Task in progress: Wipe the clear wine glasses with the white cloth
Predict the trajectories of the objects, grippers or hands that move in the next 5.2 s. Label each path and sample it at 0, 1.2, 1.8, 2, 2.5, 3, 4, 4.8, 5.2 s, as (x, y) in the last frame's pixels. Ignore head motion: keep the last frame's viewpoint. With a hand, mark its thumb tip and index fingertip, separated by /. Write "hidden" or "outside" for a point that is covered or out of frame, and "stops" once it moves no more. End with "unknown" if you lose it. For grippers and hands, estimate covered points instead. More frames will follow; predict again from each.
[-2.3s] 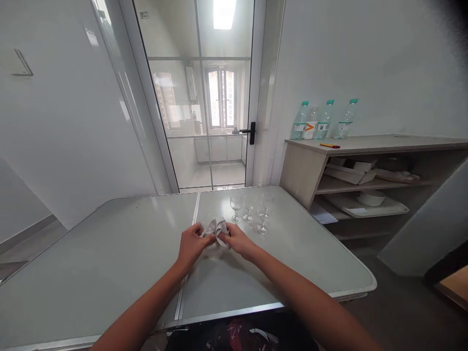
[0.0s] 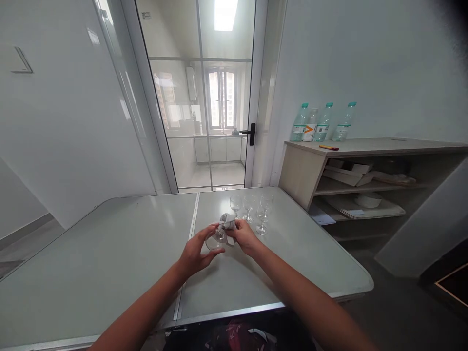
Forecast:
white cloth: (229, 227) (231, 234) (219, 250) (218, 252) (233, 245) (228, 248) (216, 255) stops
clear wine glass: (216, 239) (220, 240) (206, 228) (214, 231) (239, 220) (246, 218) (248, 220) (214, 218) (148, 219)
clear wine glass: (235, 205) (235, 205) (235, 205) (235, 205) (235, 205) (235, 205) (235, 205) (212, 212) (144, 214)
clear wine glass: (248, 210) (248, 210) (248, 210) (248, 210) (248, 210) (248, 210) (248, 210) (221, 213) (156, 214)
left hand: (221, 252)/(216, 228) (222, 249)/(220, 229) (212, 228)/(201, 211) (216, 231)/(207, 213) (211, 227)/(212, 230) (214, 230)/(214, 235) (250, 210)/(254, 194) (208, 205)/(214, 206) (142, 214)/(147, 214)
right hand: (222, 231)/(223, 229) (223, 229)/(223, 229) (222, 253)/(211, 245) (220, 254)/(212, 246) (234, 240)/(236, 238) (231, 236)/(234, 240) (215, 258)/(215, 259) stops

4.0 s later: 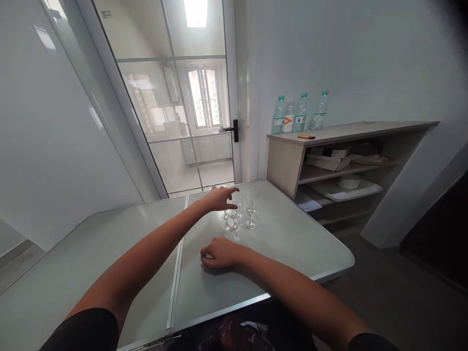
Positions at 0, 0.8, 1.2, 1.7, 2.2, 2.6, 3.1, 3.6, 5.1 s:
white cloth: (208, 256) (207, 260) (209, 259) (209, 260) (208, 258) (209, 258) (213, 258) (211, 262) (217, 238)
clear wine glass: (236, 217) (203, 221) (133, 231) (134, 235) stops
clear wine glass: (226, 210) (200, 215) (129, 227) (124, 233) stops
clear wine glass: (238, 208) (210, 214) (142, 224) stops
clear wine glass: (251, 214) (251, 214) (251, 214) (251, 214) (251, 214) (251, 214) (244, 219) (129, 263) hidden
clear wine glass: (254, 200) (254, 200) (254, 200) (254, 200) (254, 200) (254, 200) (246, 207) (132, 250) (130, 231)
left hand: (237, 207)/(239, 191) (196, 208)/(202, 208) (127, 227)/(133, 226) (126, 226)/(136, 221) (199, 196)/(199, 194) (252, 199)/(250, 200) (244, 205)/(244, 206) (127, 250)/(125, 257) (140, 218)/(131, 215)
right hand: (206, 261)/(207, 261) (207, 261)/(207, 262) (207, 261)/(206, 264) (208, 260)/(207, 264) (206, 260)/(205, 260) (206, 260)/(206, 261) (209, 260)/(210, 263) (209, 260)/(210, 265) (217, 219)/(219, 228)

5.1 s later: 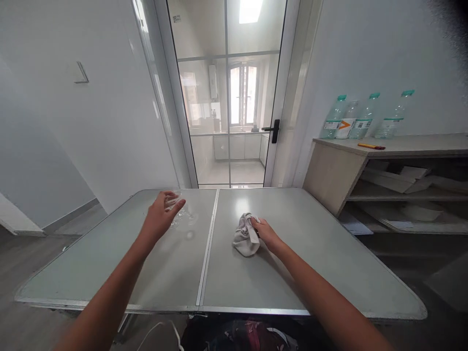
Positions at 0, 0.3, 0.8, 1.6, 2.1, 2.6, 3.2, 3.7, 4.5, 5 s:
white cloth: (246, 235) (250, 218) (246, 219) (244, 232) (247, 223) (254, 221) (262, 215) (249, 236) (256, 215) (255, 228)
clear wine glass: (178, 210) (222, 208) (237, 224) (239, 234) (239, 230) (246, 226) (243, 218) (243, 236) (244, 221) (249, 229)
left hand: (185, 201)/(177, 196) (217, 195)/(219, 196) (240, 230)/(238, 217) (247, 240)/(240, 234) (247, 232)/(241, 232) (242, 230)/(240, 235) (239, 227)/(237, 223) (243, 241)/(240, 242) (240, 226)/(236, 234) (244, 238)/(240, 240)
right hand: (249, 217)/(248, 226) (264, 208)/(259, 211) (252, 221)/(247, 217) (249, 220)/(240, 215) (246, 223)/(245, 217) (258, 212)/(252, 209) (269, 211)/(266, 207) (245, 227)/(248, 234) (256, 216)/(251, 213) (252, 217)/(253, 224)

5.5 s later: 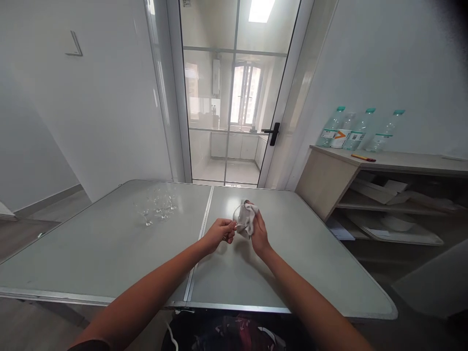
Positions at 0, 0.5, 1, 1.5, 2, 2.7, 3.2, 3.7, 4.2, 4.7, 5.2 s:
white cloth: (247, 218) (253, 220) (245, 225) (238, 218) (236, 231) (240, 227) (242, 238) (240, 232) (238, 226) (249, 218) (241, 231)
clear wine glass: (240, 219) (239, 226) (242, 221) (236, 216) (232, 216) (229, 219) (237, 228) (230, 213) (228, 223) (231, 218) (227, 220)
left hand: (238, 222)/(234, 232) (236, 237)/(232, 241) (242, 228)/(236, 240) (235, 223)/(234, 231) (235, 218)/(231, 210) (230, 218)/(226, 204) (238, 238)/(239, 216) (233, 222)/(230, 203) (232, 228)/(237, 218) (232, 224)/(233, 210) (226, 221)/(237, 215)
right hand: (251, 215)/(246, 205) (238, 228)/(232, 218) (256, 209)/(240, 219) (236, 220)/(235, 214) (232, 224)/(231, 223) (244, 214)/(239, 220) (235, 226)/(234, 226) unknown

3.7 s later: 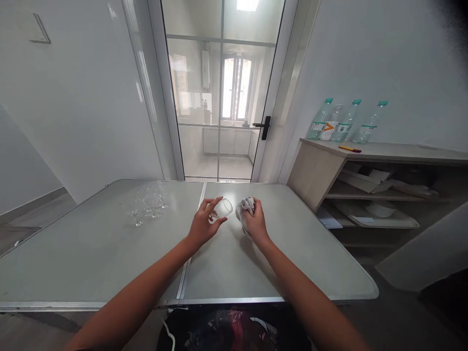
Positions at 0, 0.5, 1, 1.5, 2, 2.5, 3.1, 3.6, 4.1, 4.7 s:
white cloth: (232, 227) (230, 221) (240, 213) (233, 226) (227, 225) (242, 222) (231, 207) (231, 212) (232, 210) (229, 216)
clear wine glass: (222, 209) (220, 218) (223, 213) (218, 215) (219, 223) (227, 217) (221, 228) (237, 223) (231, 222) (221, 211)
left hand: (225, 218)/(221, 199) (224, 223)/(229, 212) (224, 219)/(224, 205) (218, 217)/(228, 210) (227, 231)/(228, 221) (228, 227)/(228, 210) (230, 215)/(232, 213) (233, 221)/(232, 217) (231, 219)/(229, 210) (227, 213)/(224, 202)

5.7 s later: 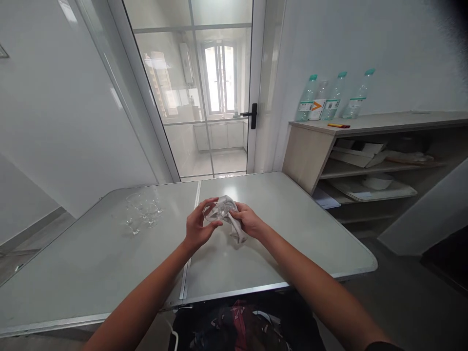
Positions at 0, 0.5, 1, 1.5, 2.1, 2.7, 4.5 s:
white cloth: (229, 217) (228, 215) (223, 224) (238, 226) (233, 248) (234, 244) (227, 241)
clear wine glass: (151, 212) (151, 212) (151, 212) (151, 212) (151, 212) (151, 212) (179, 198)
clear wine glass: (214, 213) (211, 209) (211, 210) (225, 222) (211, 209) (215, 210) (233, 197)
left hand: (222, 223)/(214, 201) (217, 214)/(211, 197) (211, 212)/(211, 196) (231, 230)/(225, 207) (221, 212)/(211, 199) (225, 216)/(215, 198) (174, 191)/(174, 191)
right hand: (228, 212)/(223, 208) (230, 211)/(224, 209) (225, 212)/(223, 215) (230, 216)/(232, 215) (235, 237)/(212, 228) (231, 234)/(218, 228) (226, 231)/(224, 232)

